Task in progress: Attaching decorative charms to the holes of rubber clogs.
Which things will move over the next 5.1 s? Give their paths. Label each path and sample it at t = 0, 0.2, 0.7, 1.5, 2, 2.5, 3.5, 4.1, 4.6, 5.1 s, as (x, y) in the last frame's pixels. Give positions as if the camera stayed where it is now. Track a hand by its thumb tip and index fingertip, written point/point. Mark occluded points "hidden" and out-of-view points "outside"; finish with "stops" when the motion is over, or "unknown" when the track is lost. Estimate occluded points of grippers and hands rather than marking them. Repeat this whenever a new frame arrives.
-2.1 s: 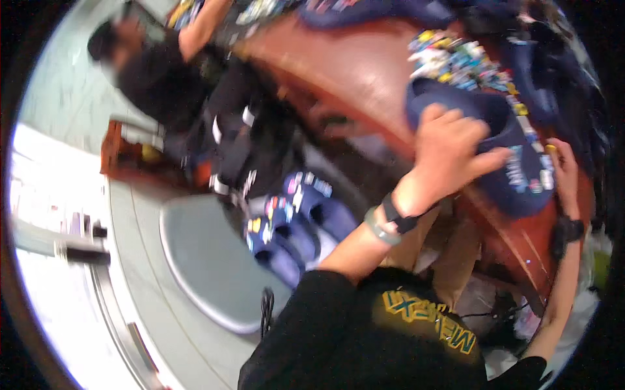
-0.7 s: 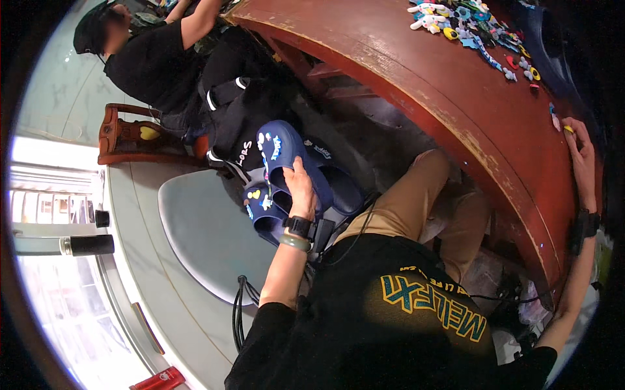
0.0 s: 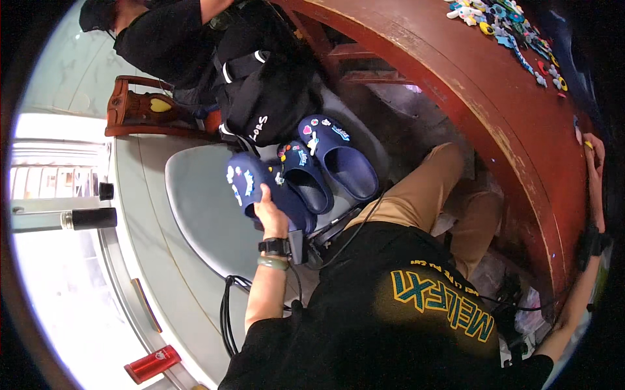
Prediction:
navy clog with lettering charm: (258, 193) (258, 205) (263, 214) (263, 214) (263, 214) (263, 214) hidden hidden hidden hidden
navy clog with bunny and candy charms: hidden hidden hidden hidden hidden (536, 59) (519, 107) (537, 115) (524, 112) (529, 112)
yellow ring charm: (588, 143) (586, 142) (573, 133) (586, 153) stops
yellow ring charm: hidden hidden hidden hidden hidden outside hidden (565, 147) (559, 154) (560, 157)
white bunny charm with blue hat: hidden hidden hidden hidden hidden (556, 64) (532, 139) (538, 131) (532, 139) (533, 141)
swirl lollipop charm with pink bow: hidden hidden hidden hidden hidden outside hidden (574, 127) (565, 127) hidden
left hand: (269, 186)/(265, 181) (268, 195)/(276, 201) (321, 189)/(316, 204) (509, 114)/(500, 110) (513, 119)/(503, 116) (528, 140)/(528, 106) (529, 153)/(506, 120) (538, 145)/(509, 117) (527, 145)/(506, 120) (530, 147)/(503, 120)
right hand: (587, 149)/(585, 138) (586, 145)/(583, 133) (565, 136)/(566, 128) unknown

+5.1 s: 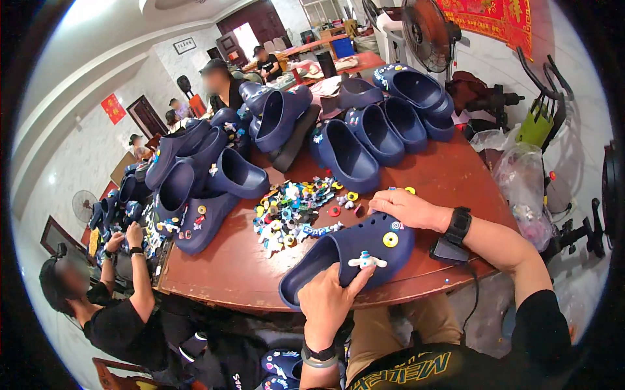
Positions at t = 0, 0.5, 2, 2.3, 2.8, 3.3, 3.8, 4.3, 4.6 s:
navy clog with bunny and candy charms: (347, 255) (345, 254) (337, 254) (336, 254) (347, 248) (350, 239) (345, 234) (340, 239) (337, 243)
yellow ring charm: (391, 239) (389, 237) (384, 234) (388, 224) (395, 206) (401, 188) stops
white bunny charm with blue hat: (367, 260) (365, 258) (361, 256) (360, 257) (354, 254) (342, 259) (342, 246) (354, 269) (364, 226)
swirl lollipop charm with pink bow: (396, 225) (395, 224) hidden hidden hidden (400, 209) (400, 209) (400, 209) hidden
left hand: (368, 268)/(342, 276) (365, 267)/(342, 273) (363, 264)/(336, 276) (363, 266)/(336, 276) (354, 262)/(342, 257) (335, 260)/(337, 258) (335, 258)/(331, 240) (334, 255)/(325, 243) (330, 248)/(330, 236)
right hand: (370, 207)/(370, 217) (387, 230)/(364, 216) (373, 226)/(376, 223) (365, 243)/(376, 238) (374, 192)/(373, 185) (354, 270)/(343, 252) (351, 261)/(346, 240) (357, 270)/(360, 261) (362, 229)/(362, 218)

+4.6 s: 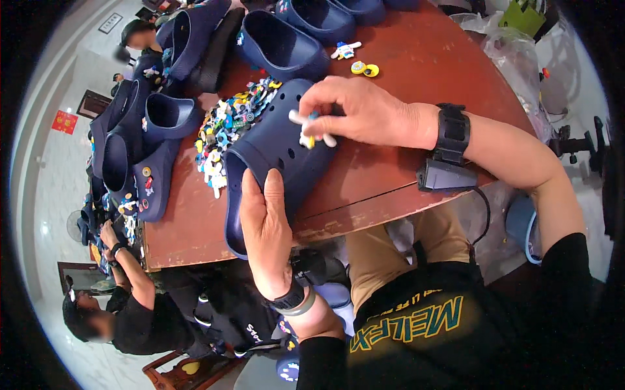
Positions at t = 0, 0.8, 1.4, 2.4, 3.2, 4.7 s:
navy clog with bunny and candy charms: (279, 161) (273, 155) (268, 171) (265, 182) (272, 183) (278, 170)
white bunny charm with blue hat: (312, 129) (298, 141) (315, 137) (298, 166) (293, 173) (285, 179)
left hand: (269, 171)/(270, 154) (275, 169)/(270, 151) (280, 181)/(280, 160) (304, 174)/(296, 159) (300, 175)/(292, 177) (300, 190)/(295, 182)
right hand: (309, 133)/(307, 118) (306, 150)/(296, 132) (321, 144)/(318, 129) (302, 169)/(270, 127) (297, 180)/(267, 137) (316, 149)/(315, 136)

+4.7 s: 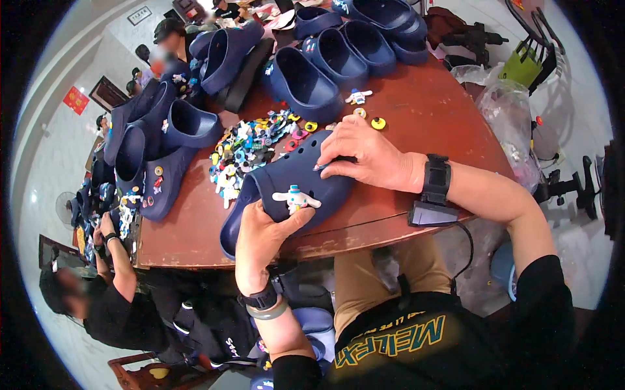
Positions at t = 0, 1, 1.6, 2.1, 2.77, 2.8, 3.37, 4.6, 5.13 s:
navy clog with bunny and candy charms: (291, 190) (293, 190) (292, 189) (297, 188) (288, 190) (286, 190) (286, 192) (288, 192) (300, 199)
yellow ring charm: (378, 123) (378, 123) (378, 123) (378, 123) (332, 140) (333, 142) (341, 143) (328, 156) (343, 168)
white bunny charm with blue hat: (296, 198) (299, 195) (297, 193) (296, 196) (299, 197) (299, 197) (305, 196) (300, 195) (306, 209)
swirl lollipop charm with pink bow: (320, 166) (324, 173) (319, 173) (319, 176) (322, 176) (322, 176) (328, 177) (326, 177) (338, 193)
left hand: (308, 209)/(303, 203) (298, 204)/(297, 199) (297, 200)/(297, 194) (295, 205)/(293, 196) (300, 204)/(299, 198) (299, 205)/(299, 199) (304, 207)/(303, 201) (301, 203)/(300, 196) (306, 217)/(307, 209)
right hand: (326, 177)/(327, 166) (342, 178)/(330, 175) (346, 179)/(328, 178) (376, 111)/(377, 108) (343, 156)/(332, 148) (341, 161)/(329, 153) (350, 151)/(344, 142) (352, 170)/(339, 158) (347, 149)/(351, 149)

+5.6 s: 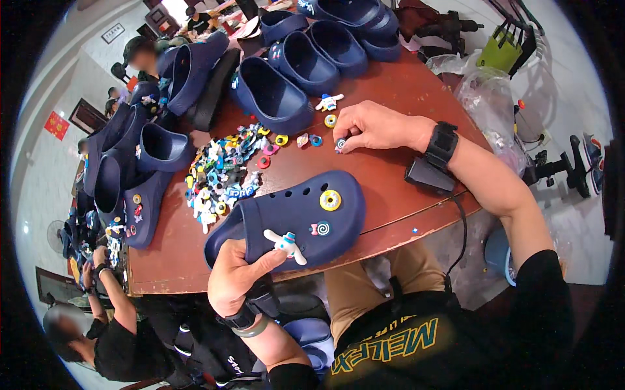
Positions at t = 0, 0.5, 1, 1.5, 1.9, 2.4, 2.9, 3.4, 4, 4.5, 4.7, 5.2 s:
swirl lollipop charm with pink bow: (340, 145) (318, 175) (321, 185) (322, 185) (323, 188) (326, 188) (324, 188) (323, 185) (324, 187) hidden hidden hidden
swirl lollipop charm with pink bow: (315, 140) (315, 140) (315, 140) (315, 140) (315, 140) (315, 140) (313, 140) (305, 165) (307, 194) (307, 198) stops
left hand: (284, 255)/(286, 247) (286, 254)/(288, 245) (287, 255)/(291, 244) (287, 254)/(291, 244) (289, 255)/(292, 243) (292, 250)/(294, 244) (291, 254)/(293, 241) (288, 253)/(292, 240) (291, 253)/(295, 241) (291, 256)/(291, 250) (271, 235)/(250, 235) (275, 223)/(245, 200)
right hand: (342, 152)/(338, 145) (327, 180)/(316, 176) (330, 192)/(321, 183) (323, 189)/(317, 184) (324, 189)/(323, 184) (325, 193)/(319, 182) (320, 140)/(319, 132) (306, 163)/(305, 171) (307, 190)/(309, 186) (303, 194)/(293, 185) (300, 192)/(290, 186) (305, 195)/(300, 191)

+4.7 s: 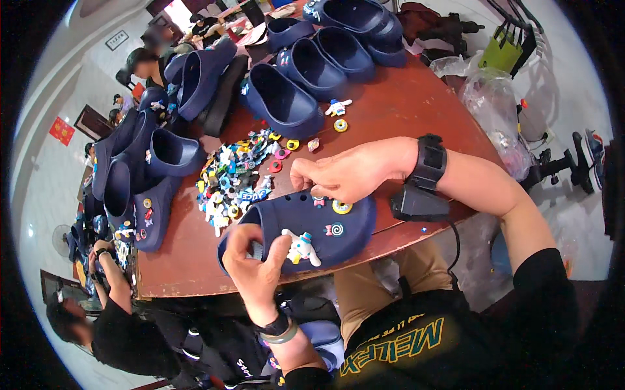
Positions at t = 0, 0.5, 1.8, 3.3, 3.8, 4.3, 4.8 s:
navy clog with bunny and candy charms: (299, 232) (300, 232) (289, 241) (289, 234) (293, 243) (293, 236) (290, 240)
yellow ring charm: (342, 206) (339, 208) (345, 211) (347, 219) (352, 227) (349, 212) (353, 229)
white bunny charm with blue hat: (302, 247) (304, 247) (311, 250) (309, 265) (312, 274) (310, 258) (314, 274)
swirl lollipop charm with pink bow: (334, 230) (333, 228) (338, 235) (338, 245) (342, 255) (340, 240) (342, 255)
swirl lollipop charm with pink bow: hidden hidden hidden (339, 204) (345, 216) (340, 200) (345, 214)
swirl lollipop charm with pink bow: (318, 200) (317, 199) hidden (318, 217) (321, 226) (319, 208) (320, 225)
left hand: (284, 236)/(264, 236) (288, 225)/(259, 203) (301, 229)/(267, 207) (294, 248)/(256, 228) (297, 258)/(255, 237) (292, 242)/(258, 218) (297, 260)/(257, 240)
right hand: (312, 194)/(302, 189) (317, 197)/(312, 193) (324, 206)/(317, 197) (311, 172)/(309, 184) (329, 221)/(306, 201) (323, 203)/(309, 197) (292, 147)/(283, 148)

